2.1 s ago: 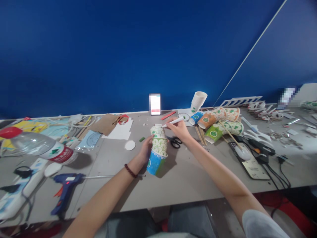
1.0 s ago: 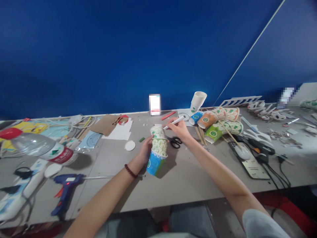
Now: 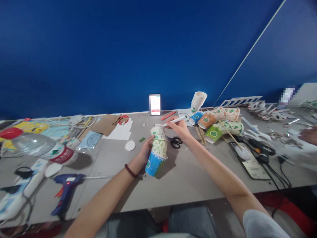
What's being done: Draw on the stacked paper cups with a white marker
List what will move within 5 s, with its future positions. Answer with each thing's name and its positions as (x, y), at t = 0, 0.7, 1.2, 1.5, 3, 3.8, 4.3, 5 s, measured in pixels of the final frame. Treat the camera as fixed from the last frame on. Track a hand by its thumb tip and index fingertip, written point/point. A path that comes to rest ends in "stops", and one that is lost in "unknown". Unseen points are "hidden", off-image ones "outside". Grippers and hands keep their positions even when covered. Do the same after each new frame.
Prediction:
right hand: (166, 123)/(168, 123) (164, 127)/(164, 127) (164, 127)/(163, 127) (164, 126)/(164, 127) (166, 126)/(167, 126) (165, 123)/(166, 124) (164, 126)/(164, 126) (163, 128)/(162, 128)

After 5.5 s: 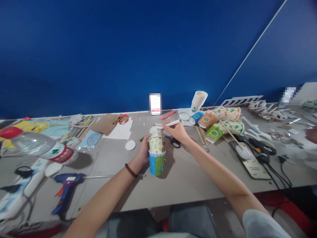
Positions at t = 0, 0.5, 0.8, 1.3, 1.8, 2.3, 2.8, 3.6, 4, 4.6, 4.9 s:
stacked paper cups with blue-green base and leaf-patterned top: (157, 151) (156, 151) (156, 151) (157, 151) (156, 151) (156, 151) (155, 151) (164, 151) stops

